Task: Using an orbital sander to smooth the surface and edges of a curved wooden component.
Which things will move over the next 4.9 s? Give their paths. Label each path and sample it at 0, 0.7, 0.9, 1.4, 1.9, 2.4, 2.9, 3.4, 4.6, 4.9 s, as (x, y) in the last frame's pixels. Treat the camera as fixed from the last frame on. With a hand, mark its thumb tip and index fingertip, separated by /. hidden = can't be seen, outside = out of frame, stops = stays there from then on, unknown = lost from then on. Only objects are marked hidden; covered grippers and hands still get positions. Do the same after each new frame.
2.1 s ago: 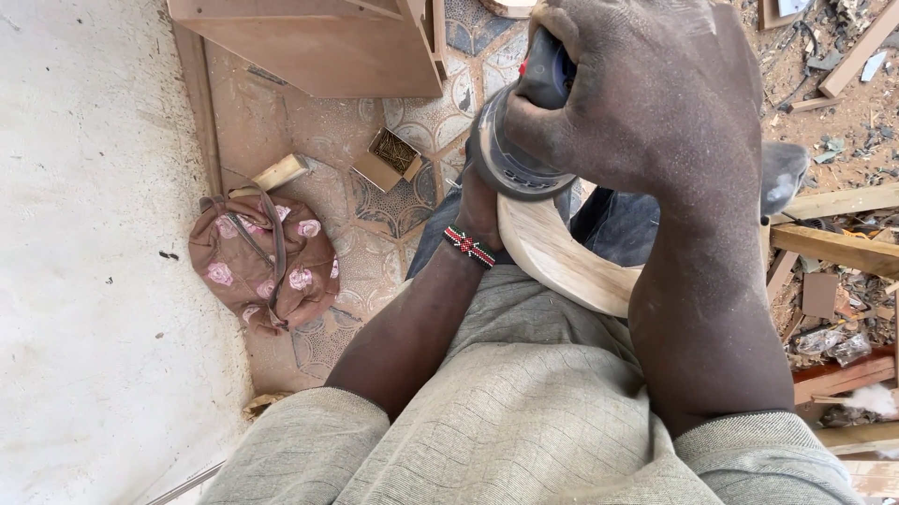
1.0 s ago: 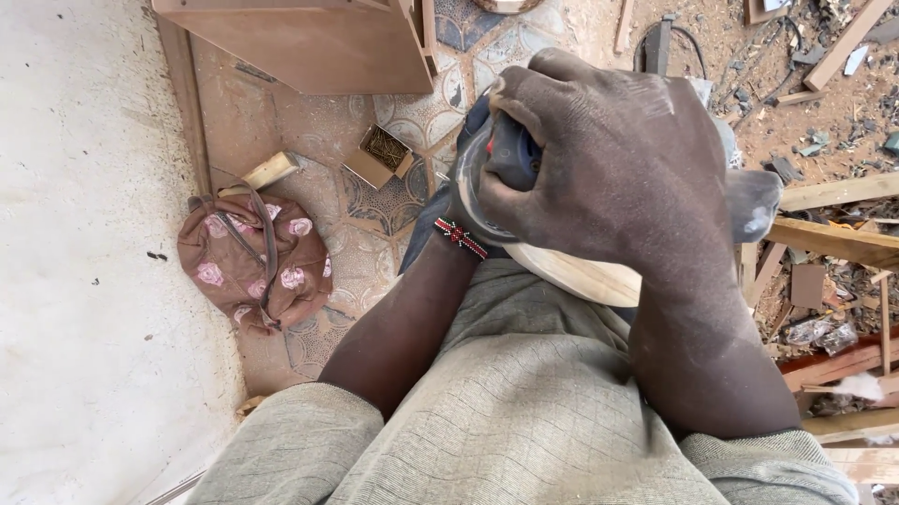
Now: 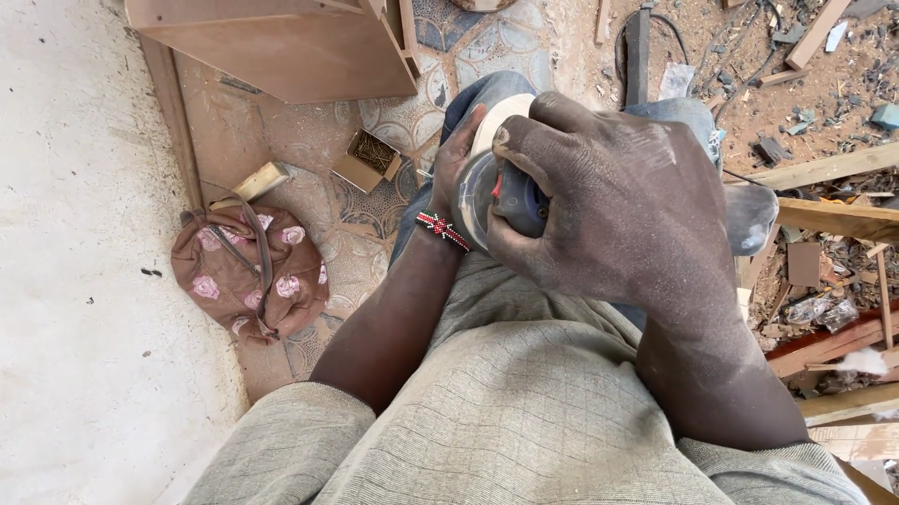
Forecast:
dark blue orbital sander: (508, 201) (519, 220) (530, 228) (554, 230) (591, 256) (654, 262) (710, 242) (700, 245) (617, 261) (578, 238)
crescent-shaped pale wooden piece: (501, 123) (498, 133) (497, 143) (493, 164) (504, 203) (520, 227) (530, 233) (527, 227) (524, 213) (511, 198)
left hand: (473, 114)/(508, 117) (474, 113)/(496, 113) (479, 119)/(497, 104) (477, 103)/(515, 115) (478, 101)/(515, 112) (478, 99)/(515, 112) (480, 90)/(519, 100) (490, 87)/(511, 86) (493, 77)/(515, 88) (491, 77)/(520, 89)
right hand: (497, 208)/(511, 150) (506, 233)/(524, 179) (515, 238)/(537, 183) (543, 240)/(569, 197) (582, 271)/(610, 236) (665, 278)/(696, 230) (726, 251)/(765, 204) (724, 252)/(765, 202) (615, 273)/(653, 232) (579, 243)/(611, 201)

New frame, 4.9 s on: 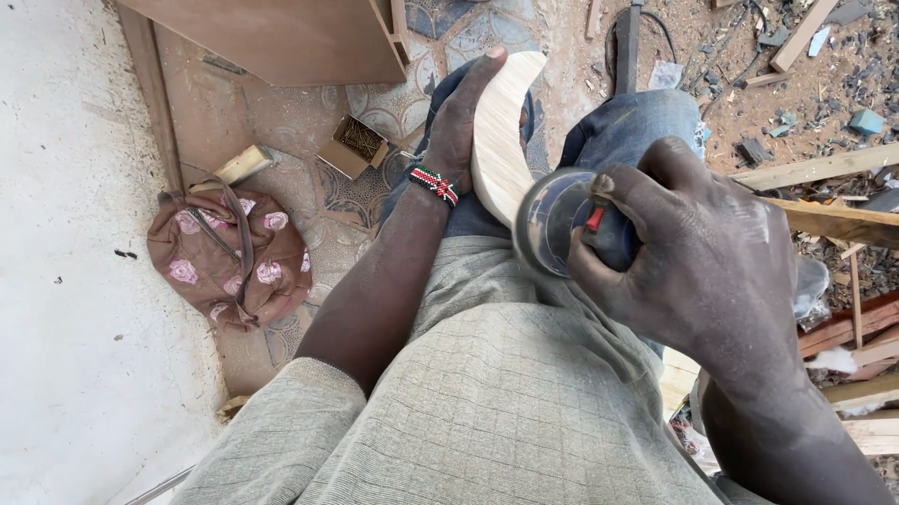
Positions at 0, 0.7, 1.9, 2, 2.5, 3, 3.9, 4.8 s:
dark blue orbital sander: (576, 227) (560, 221) (539, 206) (529, 190) (522, 167) (698, 244) (675, 218) (563, 210)
crescent-shaped pale wooden piece: (506, 189) (487, 176) (484, 138) (480, 127) (482, 110) (525, 210) (550, 218) (490, 179)
left hand: (490, 63)/(517, 80) (490, 64)/(524, 82) (491, 79)/(511, 85) (492, 79)/(516, 85) (486, 73)/(515, 79) (487, 74)/(505, 85) (477, 75)/(505, 84) (463, 83)/(486, 72)
right hand: (577, 233)/(610, 190) (559, 225)/(582, 185) (539, 237)/(547, 173) (533, 215)/(538, 144) (525, 181)/(532, 112) (730, 261)/(763, 212) (688, 215)/(731, 172) (558, 231)/(583, 189)

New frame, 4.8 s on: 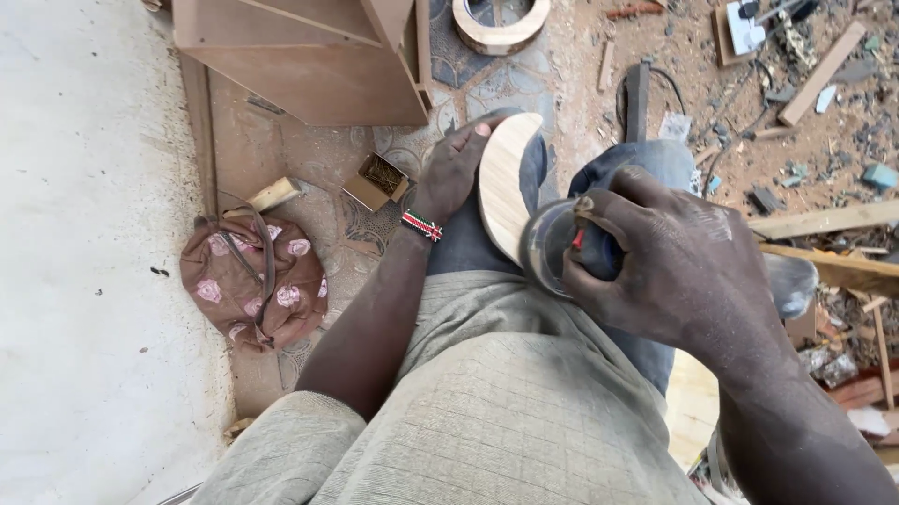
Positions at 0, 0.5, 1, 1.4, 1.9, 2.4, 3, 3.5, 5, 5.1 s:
dark blue orbital sander: (573, 248) (586, 225) (640, 247) (640, 250) (627, 247) (698, 242) (705, 252) (662, 273) (563, 131) (559, 124)
crescent-shaped pale wooden piece: (506, 217) (515, 194) (515, 194) (515, 194) (515, 194) (546, 237) (548, 245) (545, 245) (509, 190) (509, 190)
left hand: (483, 128)/(504, 118) (387, 66)/(396, 63) outside outside (387, 34)/outside (538, 177)/(556, 152) (535, 167)/(549, 123) (530, 146)/(539, 102) (577, 184)/(551, 79) (572, 169)/(551, 68)
right hand: (568, 267)/(592, 230) (581, 243)/(602, 208) (644, 261)/(671, 235) (646, 269)/(667, 231) (635, 265)/(656, 230) (719, 247)/(750, 200) (728, 250)/(752, 211) (664, 282)/(699, 238) (543, 139)/(563, 95) (543, 126)/(568, 90)

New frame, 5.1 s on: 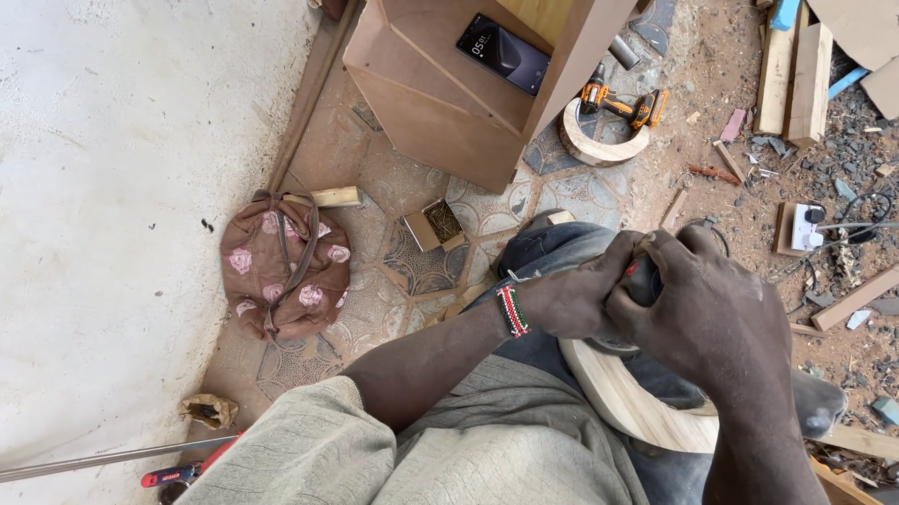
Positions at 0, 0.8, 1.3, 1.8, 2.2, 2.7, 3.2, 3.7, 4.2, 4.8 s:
dark blue orbital sander: (635, 292) (633, 259) (635, 248) (632, 239) (631, 237) (628, 229) (630, 226) (619, 236) (611, 253) (617, 253)
left hand: (629, 333)/(645, 243) (641, 300)/(651, 204) (637, 292)/(650, 187) (638, 285)/(657, 194) (637, 282)/(631, 242) (640, 277)/(637, 234) (635, 268)/(633, 223) (618, 282)/(612, 230) (609, 295)/(605, 241) (611, 299)/(619, 235)
right hand: (623, 290)/(654, 269) (629, 257)/(658, 232) (629, 242)/(668, 212) (626, 220)/(675, 198) (615, 187)/(673, 193) (632, 173)/(678, 183) (636, 174)/(678, 175) (615, 190)/(661, 196) (602, 211)/(642, 209) (611, 212)/(651, 211)

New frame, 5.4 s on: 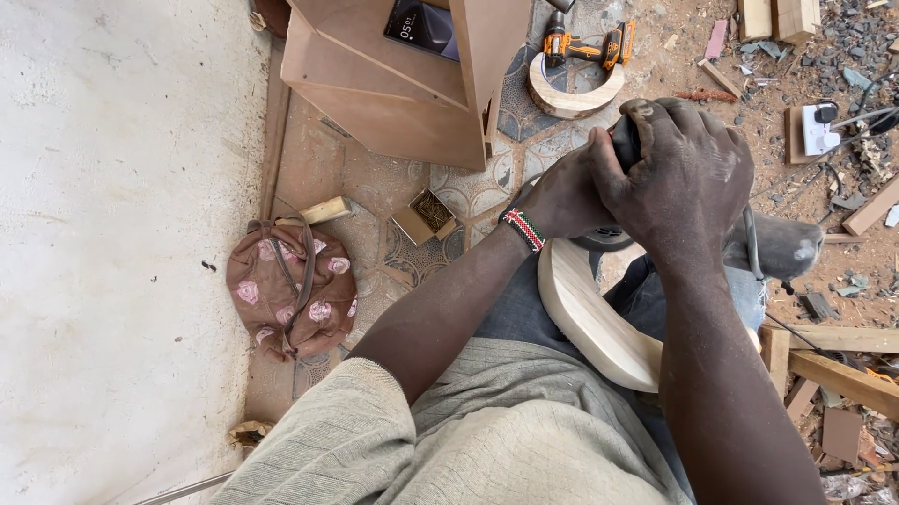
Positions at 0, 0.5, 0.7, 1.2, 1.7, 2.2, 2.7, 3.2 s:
dark blue orbital sander: (615, 175) (605, 194) (606, 203) (600, 241) (604, 253) (612, 197) (607, 182) (598, 201)
left hand: (624, 219)/(623, 159) (616, 231)/(607, 179) (618, 242)/(603, 184) (613, 280)/(608, 213) (613, 279)/(611, 222) (638, 243)/(636, 179) (631, 228)/(624, 165) (613, 241)/(600, 185)
right hand: (598, 130)/(637, 110) (590, 147)/(622, 125) (585, 161)/(618, 139) (576, 206)/(602, 178) (571, 215)/(614, 195) (591, 153)/(629, 136) (591, 136)/(641, 111) (580, 162)/(632, 142)

